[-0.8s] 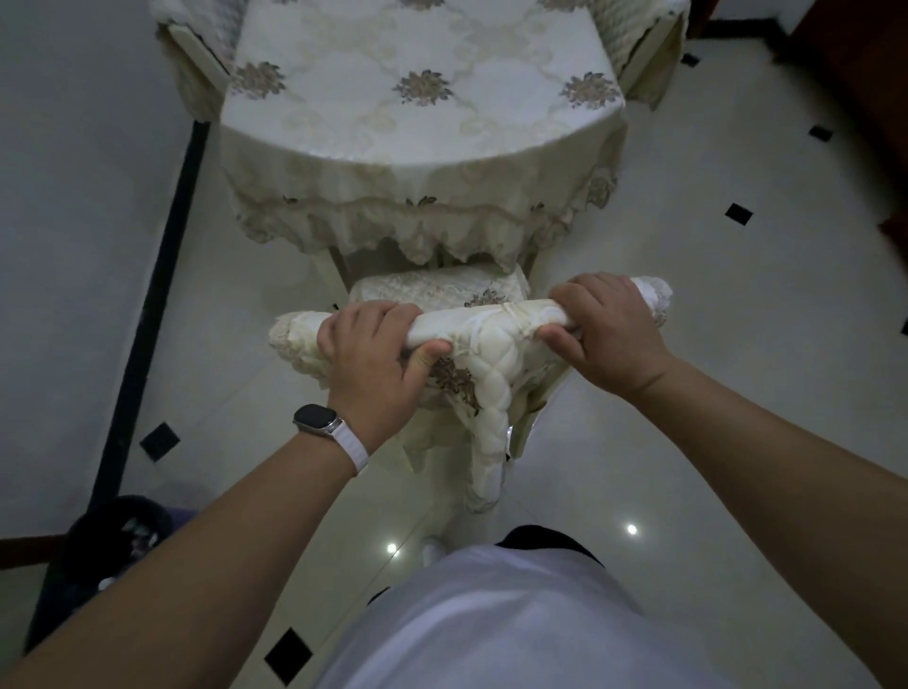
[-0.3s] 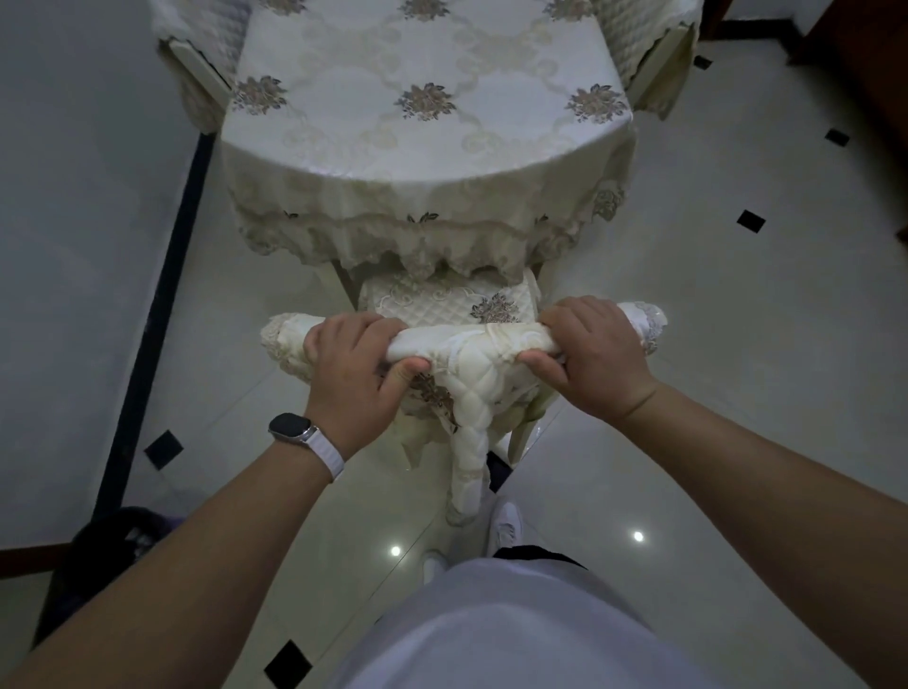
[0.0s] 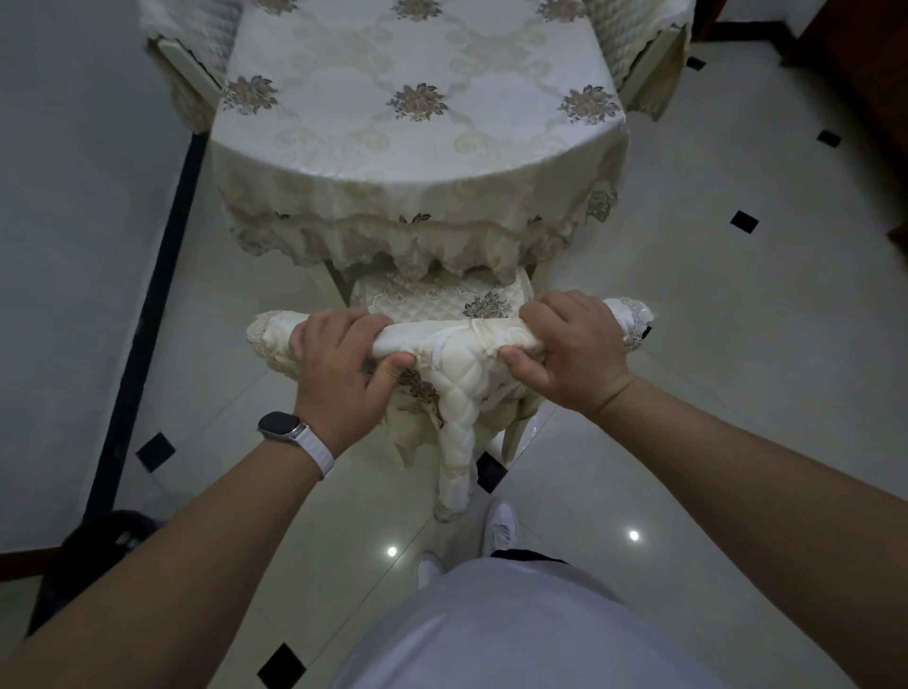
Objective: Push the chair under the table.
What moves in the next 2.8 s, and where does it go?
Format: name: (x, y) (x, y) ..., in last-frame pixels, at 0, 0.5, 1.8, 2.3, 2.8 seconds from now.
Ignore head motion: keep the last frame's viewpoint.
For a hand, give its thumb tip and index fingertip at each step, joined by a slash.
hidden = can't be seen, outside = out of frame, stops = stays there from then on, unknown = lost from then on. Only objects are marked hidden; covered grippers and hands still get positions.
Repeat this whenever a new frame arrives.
chair with cream quilted cover: (448, 358) (470, 341) (427, 283) (440, 297) (447, 288)
left hand: (406, 340)/(386, 325) (430, 327)/(409, 317) (394, 267)/(378, 266) (407, 283)/(385, 280) (413, 276)/(391, 273)
right hand: (505, 331)/(533, 318) (517, 318)/(537, 302) (469, 269)/(489, 257) (481, 284)/(501, 271) (486, 270)/(502, 262)

